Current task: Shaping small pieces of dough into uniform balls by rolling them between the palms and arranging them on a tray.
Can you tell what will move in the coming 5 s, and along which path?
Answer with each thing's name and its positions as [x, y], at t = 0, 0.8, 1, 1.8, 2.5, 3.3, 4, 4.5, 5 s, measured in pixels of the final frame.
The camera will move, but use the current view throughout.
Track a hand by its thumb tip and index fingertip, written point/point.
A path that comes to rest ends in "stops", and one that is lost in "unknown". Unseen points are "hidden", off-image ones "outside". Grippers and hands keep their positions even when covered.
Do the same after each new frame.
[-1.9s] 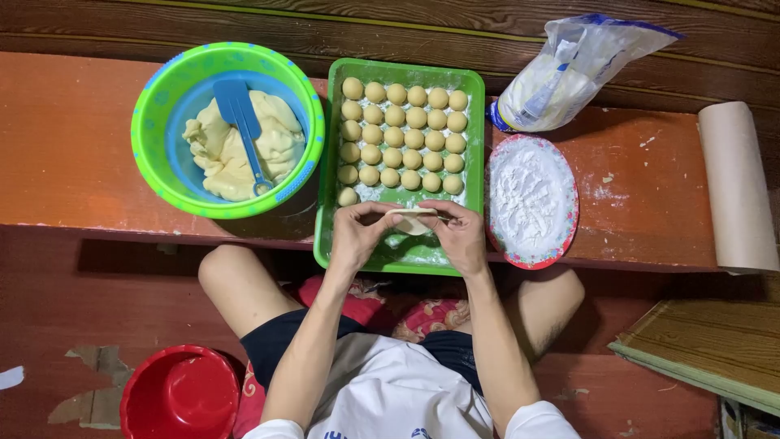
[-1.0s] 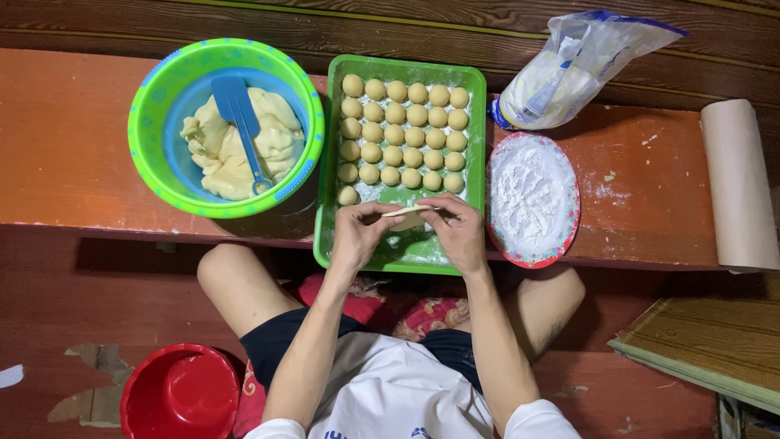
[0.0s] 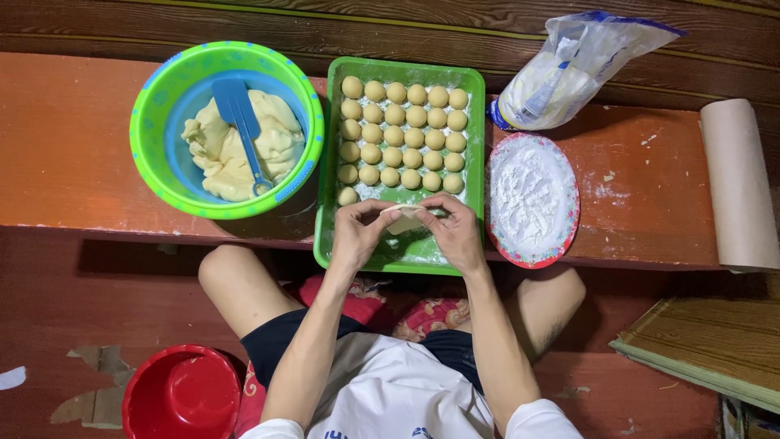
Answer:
left hand: [400, 215]/[396, 208] [405, 222]/[396, 203] [398, 215]/[394, 204] [381, 199]/[393, 207] [402, 221]/[394, 207] [400, 217]/[389, 198] [401, 213]/[392, 196] [380, 201]/[386, 197] [395, 208]/[393, 205]
right hand: [417, 212]/[417, 206] [414, 217]/[416, 206] [404, 229]/[409, 207] [419, 209]/[418, 204] [405, 224]/[413, 203] [406, 230]/[409, 216] [419, 210]/[418, 202] [414, 216]/[414, 206] [411, 214]/[412, 202]

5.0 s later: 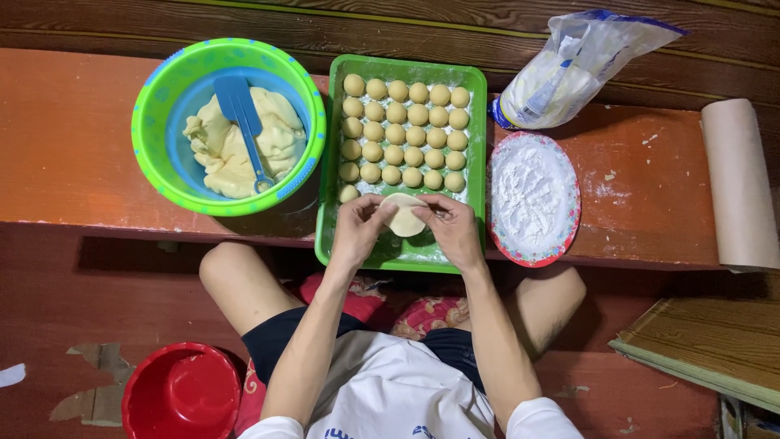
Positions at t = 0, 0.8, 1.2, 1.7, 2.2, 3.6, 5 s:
left hand: [395, 206]/[394, 202] [400, 211]/[398, 208] [402, 214]/[399, 208] [407, 217]/[402, 209] [407, 217]/[406, 209] [404, 216]/[404, 208] [399, 206]/[399, 202]

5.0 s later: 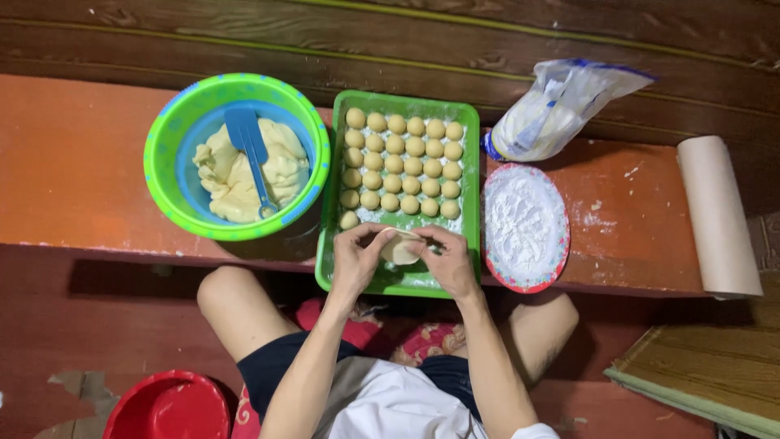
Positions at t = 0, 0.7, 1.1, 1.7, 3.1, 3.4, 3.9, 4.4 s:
small piece of pale dough: [401, 245] [401, 243] [397, 238] [405, 231] [398, 234] [405, 229] [394, 249] [384, 245]
left hand: [393, 233]/[393, 230] [397, 235]/[393, 230] [386, 229]/[393, 226] [397, 239]/[395, 227] [388, 228]/[389, 221] [391, 225]/[392, 223] [331, 211]/[398, 198] [322, 229]/[388, 188]
right hand: [404, 243]/[407, 236] [406, 242]/[409, 235] [405, 244]/[408, 236] [421, 228]/[427, 209] [415, 218]/[410, 219] [415, 212]/[417, 212] [375, 222]/[375, 224] [387, 277]/[381, 255]

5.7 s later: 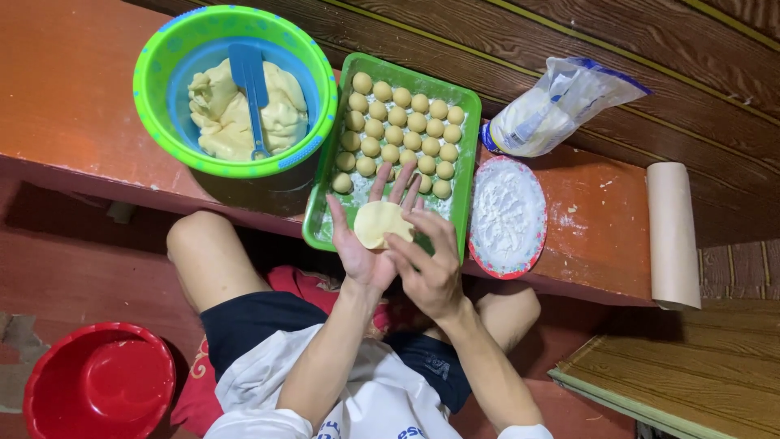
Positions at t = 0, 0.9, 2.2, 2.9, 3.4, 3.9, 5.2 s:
small piece of pale dough: [381, 224] [378, 228] [383, 234] [383, 239] [388, 245] [385, 248] [371, 240]
left hand: [321, 197]/[387, 163] [317, 206]/[370, 161] [334, 189]/[422, 176] [341, 192]/[429, 193] [348, 194]/[435, 205] [348, 193]/[437, 205] [300, 218]/[369, 170]
right hand: [383, 249]/[382, 234] [393, 264]/[408, 218] [406, 257]/[411, 207] [398, 255]/[391, 227] [403, 234]/[394, 218] [400, 242]/[390, 213] [356, 248]/[380, 257]

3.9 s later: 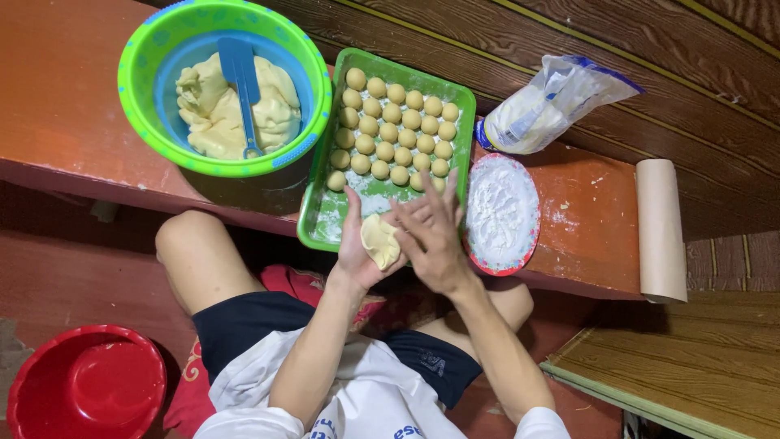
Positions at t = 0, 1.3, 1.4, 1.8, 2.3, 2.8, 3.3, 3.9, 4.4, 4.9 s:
small piece of pale dough: [380, 240] [366, 232] [367, 232] [366, 233] [372, 237] [372, 233] [371, 233] [388, 240] [379, 232] [385, 237]
left hand: [342, 186]/[430, 197] [294, 211]/[363, 162] [291, 211]/[363, 158] [286, 236]/[348, 153] [292, 215]/[353, 157] [301, 205]/[369, 160] [336, 185]/[390, 168] [354, 189]/[416, 176] [346, 190]/[385, 163] [359, 193]/[409, 175]
right hand: [395, 234]/[385, 205] [351, 241]/[375, 249] [352, 236]/[375, 244] [346, 236]/[372, 245] [358, 234]/[378, 234] [375, 253]/[383, 232] [382, 257]/[382, 232] [383, 241]/[404, 219] [394, 251]/[395, 220] [419, 252]/[401, 218]

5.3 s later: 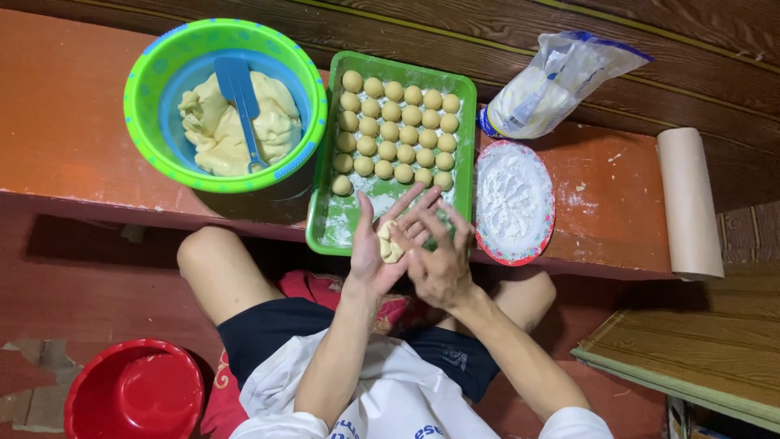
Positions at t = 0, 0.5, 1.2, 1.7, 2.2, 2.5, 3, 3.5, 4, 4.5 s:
small piece of pale dough: [390, 241] [390, 243] [387, 235] [383, 229] [381, 234] [388, 232] [387, 228] [388, 235] [383, 238] [375, 235]
left hand: [353, 193]/[421, 182] [354, 188]/[421, 183] [314, 215]/[394, 163] [314, 234]/[372, 162] [310, 208]/[383, 162] [340, 189]/[409, 169] [323, 215]/[394, 163] [309, 233]/[386, 166] [320, 208]/[376, 165] [348, 194]/[376, 170]
right hand: [411, 250]/[388, 228] [397, 253]/[388, 230] [382, 237]/[387, 215] [369, 233]/[390, 243] [375, 236]/[401, 236] [382, 251]/[406, 241] [381, 245]/[400, 240] [381, 236]/[406, 240] [381, 239]/[382, 220] [378, 257]/[386, 219]

